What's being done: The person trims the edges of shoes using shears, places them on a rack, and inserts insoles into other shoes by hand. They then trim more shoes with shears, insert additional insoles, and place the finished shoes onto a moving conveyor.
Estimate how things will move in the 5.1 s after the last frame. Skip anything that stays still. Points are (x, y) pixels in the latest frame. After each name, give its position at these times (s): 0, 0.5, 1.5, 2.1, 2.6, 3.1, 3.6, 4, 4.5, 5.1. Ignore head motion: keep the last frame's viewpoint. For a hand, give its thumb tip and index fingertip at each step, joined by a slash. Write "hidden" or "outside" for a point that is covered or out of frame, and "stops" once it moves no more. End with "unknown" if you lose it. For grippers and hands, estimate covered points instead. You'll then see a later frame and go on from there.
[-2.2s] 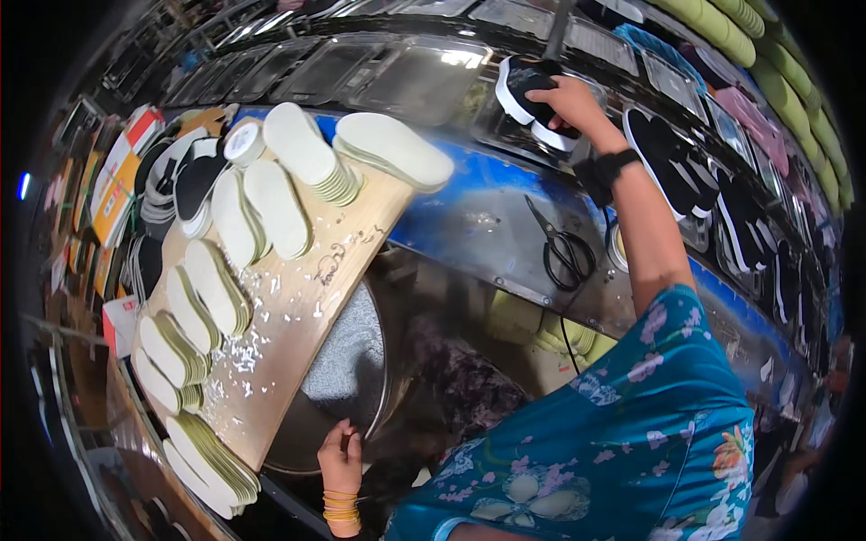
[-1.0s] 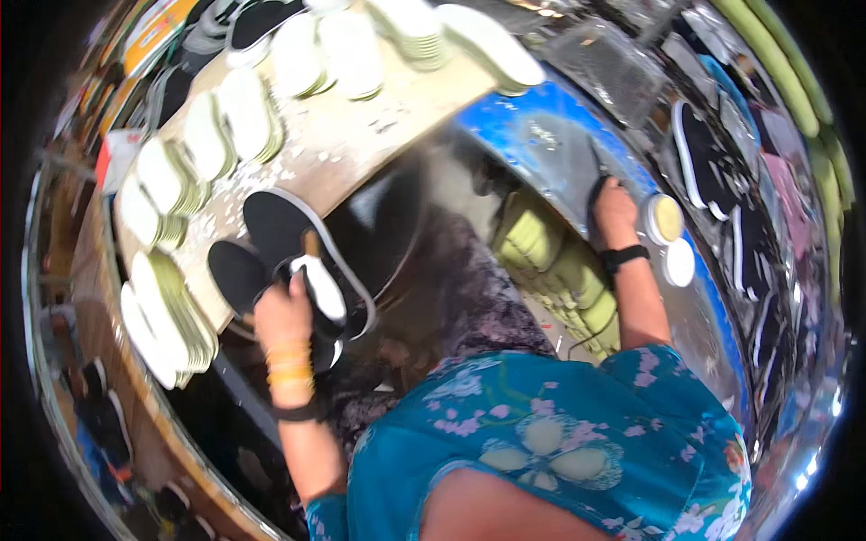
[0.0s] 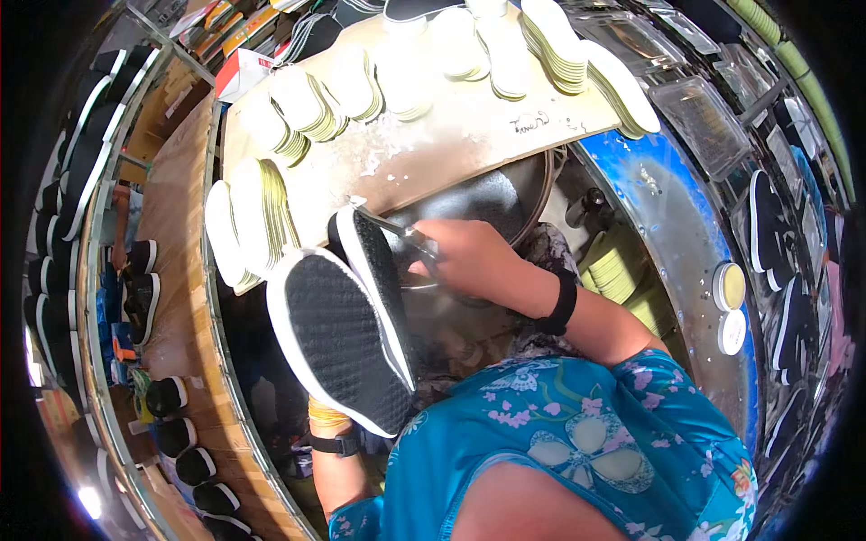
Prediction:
black slip-on shoe with tan tabs (left): (336, 341) (383, 304) (337, 286) (361, 263) (369, 222) (373, 255) (375, 250) (361, 271) (307, 320) (313, 324)
black slip-on shoe with tan tabs (right): (376, 284) (406, 270) (414, 259) (421, 238) (433, 205) (449, 208) stops
black-handled shears: (413, 243) (441, 233) (694, 256) (694, 256) (694, 256) (694, 256) (695, 256) (663, 232) (443, 297) (452, 304)
left hand: (350, 361)/(350, 337) (378, 334)/(379, 314) (338, 300)/(371, 280) (351, 286)/(386, 265) (414, 239)/(397, 230) (375, 262)/(377, 251) (397, 267)/(397, 251) (394, 268)/(374, 251) (369, 292)/(342, 280) (371, 296)/(334, 280)
right hand: (416, 277)/(416, 234) (440, 275)/(446, 241) (617, 231)/(625, 211) (538, 279)/(532, 251) (455, 253)/(477, 202) (654, 230)/(667, 216) (695, 263)/(706, 257) (657, 242)/(657, 219) (471, 310)/(461, 273) (475, 314)/(465, 281)

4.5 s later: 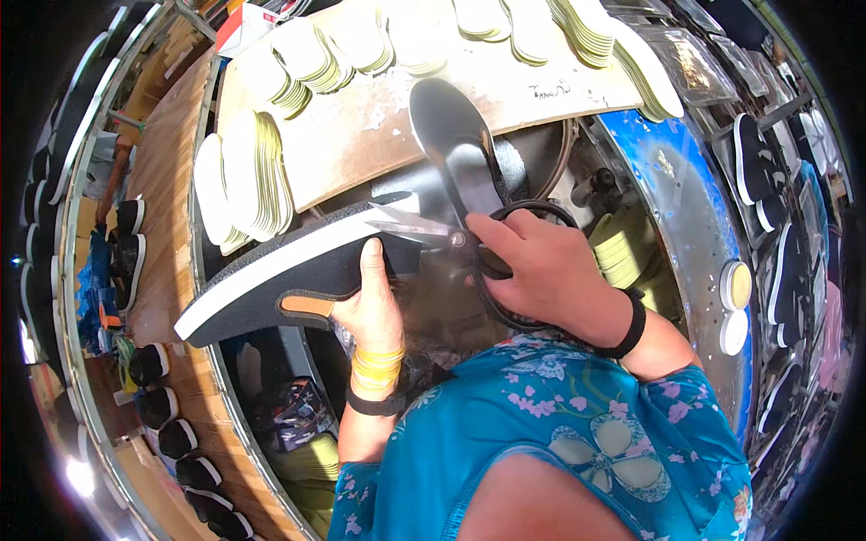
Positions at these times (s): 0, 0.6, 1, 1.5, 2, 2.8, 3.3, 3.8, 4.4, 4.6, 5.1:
black slip-on shoe with tan tabs (left): (298, 275) (304, 279) (298, 290) (309, 285) (309, 287) (323, 290) (380, 250) (388, 230) (361, 245) (361, 243) (370, 247)
black-handled shears: (467, 241) (477, 251) (488, 249) (498, 246) (487, 241) (470, 258) (491, 217) (524, 248) (426, 290) (427, 290) (452, 285)
left hand: (369, 245)/(339, 231) (372, 249)/(330, 230) (377, 254)/(346, 233) (386, 250)/(351, 233) (389, 253)/(371, 231) (379, 260)/(356, 244) (421, 260)/(402, 236) (401, 258)/(404, 241) (395, 298)/(377, 286) (400, 292)/(387, 283) (382, 285)/(383, 285)
right hand: (485, 269)/(478, 224) (489, 273)/(481, 234) (505, 273)/(493, 236) (514, 268)/(500, 231) (503, 268)/(492, 230) (472, 287)/(469, 245) (471, 247)/(483, 198) (498, 275)/(504, 227) (455, 297)/(454, 281) (457, 297)/(453, 280) (465, 296)/(463, 279)

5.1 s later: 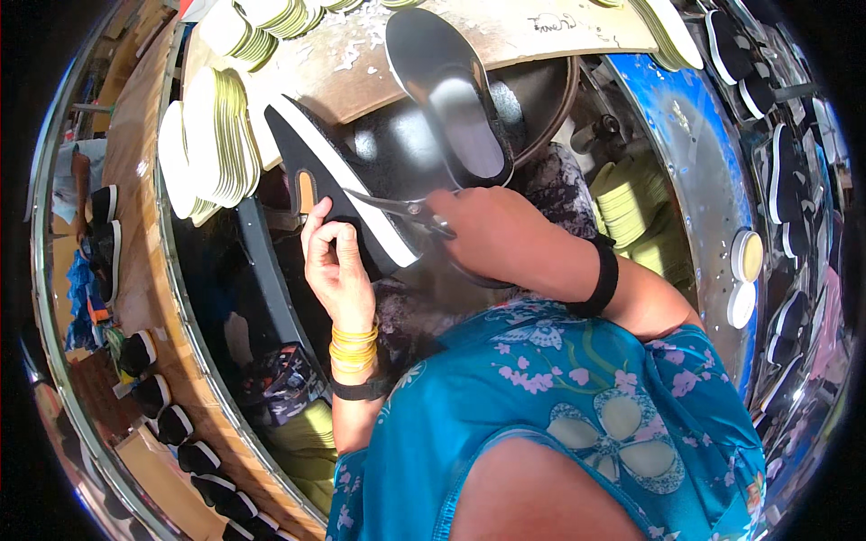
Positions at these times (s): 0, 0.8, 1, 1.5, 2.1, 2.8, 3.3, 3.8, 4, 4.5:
black slip-on shoe with tan tabs (left): (336, 183) (340, 183) (341, 183) (342, 184) (343, 185) (357, 180) (354, 98) (243, 209) (255, 202) (339, 126)
black slip-on shoe with tan tabs (right): (449, 99) (449, 99) (449, 99) (449, 99) (449, 99) (449, 99) (447, 96) (347, 174) (351, 171) (435, 128)
black-handled shears: (422, 211) (426, 218) (448, 228) (461, 226) (457, 230) (478, 228) (577, 184) (729, 221) (713, 223) (732, 234)
left hand: (351, 225)/(352, 226) (355, 223)/(357, 223) (353, 223)/(354, 223) (358, 221)/(357, 223) (359, 220)/(358, 222) (344, 198)/(347, 206) (427, 117)/(392, 125) (281, 177)/(300, 163) (288, 176)/(306, 165) (394, 183)/(381, 175)
right hand: (445, 233)/(443, 214) (451, 240)/(456, 220) (475, 250)/(472, 221) (502, 239)/(483, 207) (500, 241)/(482, 209) (505, 248)/(496, 214) (573, 218)/(580, 173) (722, 224)/(736, 216) (712, 197)/(724, 190) (529, 85)/(523, 56)

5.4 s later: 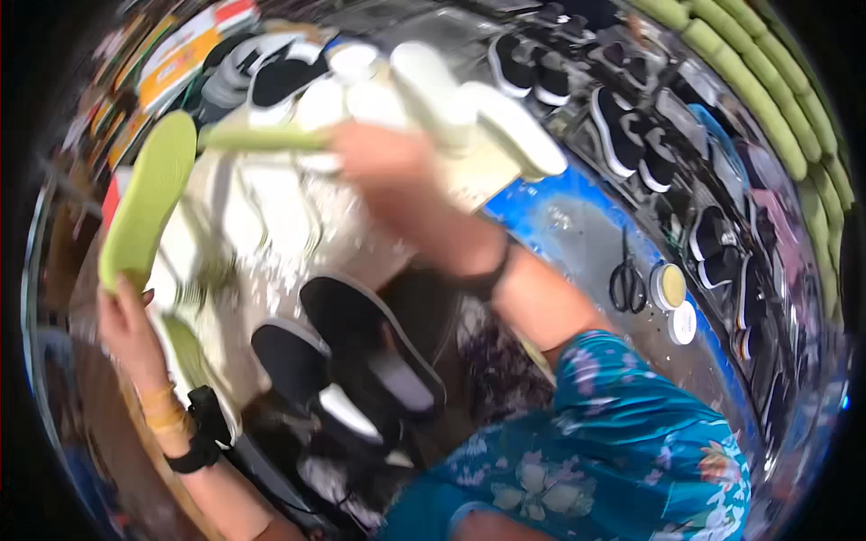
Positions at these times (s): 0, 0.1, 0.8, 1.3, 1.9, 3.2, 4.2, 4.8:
black slip-on shoe with tan tabs (left): (322, 385) (322, 385) (322, 385) (293, 363) (269, 342) hidden (79, 339) (79, 339)
black slip-on shoe with tan tabs (right): (372, 345) (372, 345) (372, 345) (345, 323) (332, 318) hidden (80, 281) (80, 281)
plain black slip-on shoe (left): (614, 131) (614, 131) (614, 131) (614, 131) (614, 131) (614, 131) (523, 53) (297, 379)
plain black slip-on shoe (right): (655, 157) (655, 157) (655, 157) (655, 157) (655, 157) (655, 157) (562, 36) (341, 352)
green and white insole: (149, 203) (152, 327) (348, 425) (314, 374) hidden hidden hidden hidden
green and white insole: (271, 139) (388, 154) (396, 402) (369, 355) hidden hidden hidden hidden
left hand: (120, 287)/(124, 273) (118, 439)/(100, 418) (391, 466)/(382, 440) (329, 404)/(325, 389) (321, 365)/(312, 354) (115, 322)/(121, 330) (370, 383)/(361, 366) (287, 403)/(280, 403)
right hand: (342, 176)/(331, 165) (535, 133)/(522, 92) (457, 441)/(430, 443) (407, 390)/(407, 385) (363, 429)/(367, 421) (394, 125)/(394, 124) (578, 50)/(579, 61) (394, 397)/(370, 368)

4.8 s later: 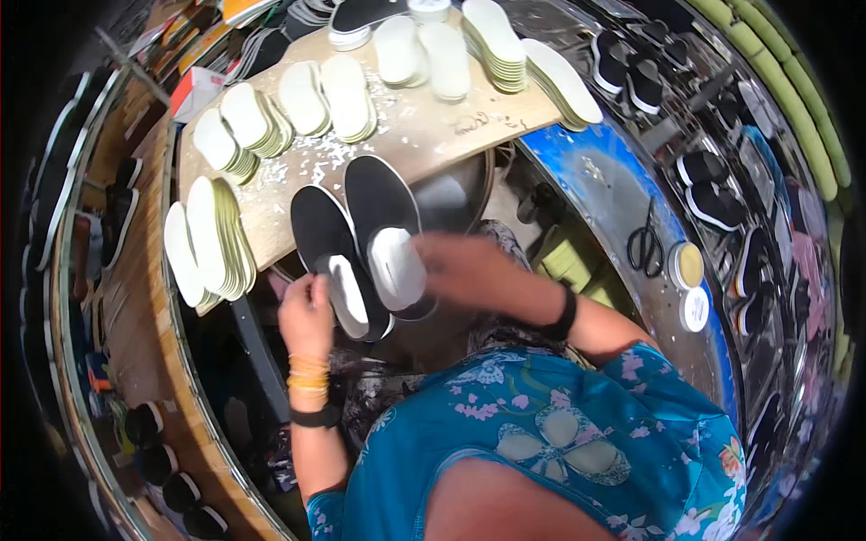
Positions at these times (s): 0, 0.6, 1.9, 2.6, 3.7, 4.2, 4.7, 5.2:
black-handled shears: (645, 243) (645, 242) (353, 258) (640, 236) hidden (639, 248) stops
plain black slip-on shoe (left): (336, 261) (317, 233) (328, 339) (287, 301) (353, 252) stops
plain black slip-on shoe (right): (387, 233) (378, 248) (327, 236) (347, 261) (405, 242) stops
green and white insole: hidden hidden hidden hidden (513, 35) (509, 21) outside (303, 365)
green and white insole: hidden hidden hidden hidden (568, 77) (566, 79) (606, 40) (498, 270)
left hand: (322, 278)/(314, 280) (354, 255)/(340, 266) (312, 298)/(325, 280) (314, 288)/(333, 274) (428, 146)/(415, 142) (521, 69)/(506, 52) outside (245, 415)/(244, 410)
right hand: (427, 279)/(411, 248) (648, 251)/(652, 250) (371, 306)/(367, 244) (638, 243)/(651, 235) (571, 128)/(575, 109) (589, 134)/(588, 129) (654, 90)/(657, 73) (557, 259)/(543, 231)

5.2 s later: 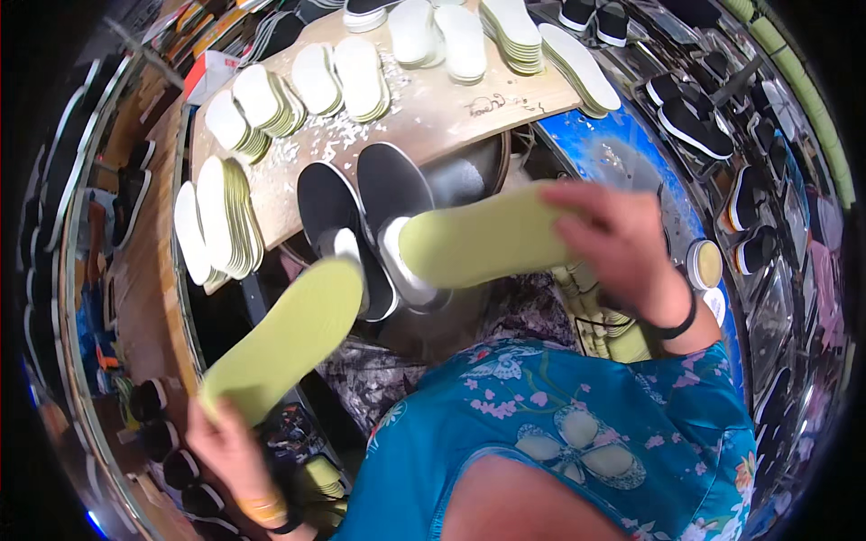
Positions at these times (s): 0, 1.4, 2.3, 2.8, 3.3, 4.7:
black-handled shears: (648, 234) (648, 234) (650, 231) (647, 223) (477, 251) (421, 169)
plain black slip-on shoe (right): (401, 210) (401, 210) (414, 235) (418, 233) (417, 229) hidden
green and white insole: (284, 341) (333, 269) (343, 271) (348, 272) (348, 272) hidden
green and white insole: (494, 235) (404, 252) (421, 258) (421, 258) (421, 258) hidden
left hand: (221, 392)/(223, 388) (339, 312)/(339, 281) (433, 219)/(435, 211) (439, 184)/(434, 194) (423, 168)/(420, 177) unknown
right hand: (559, 223)/(543, 191) (423, 305)/(423, 300) (662, 242)/(661, 241) (662, 235)/(673, 214) (484, 281)/(482, 246) (397, 178)/(383, 178)

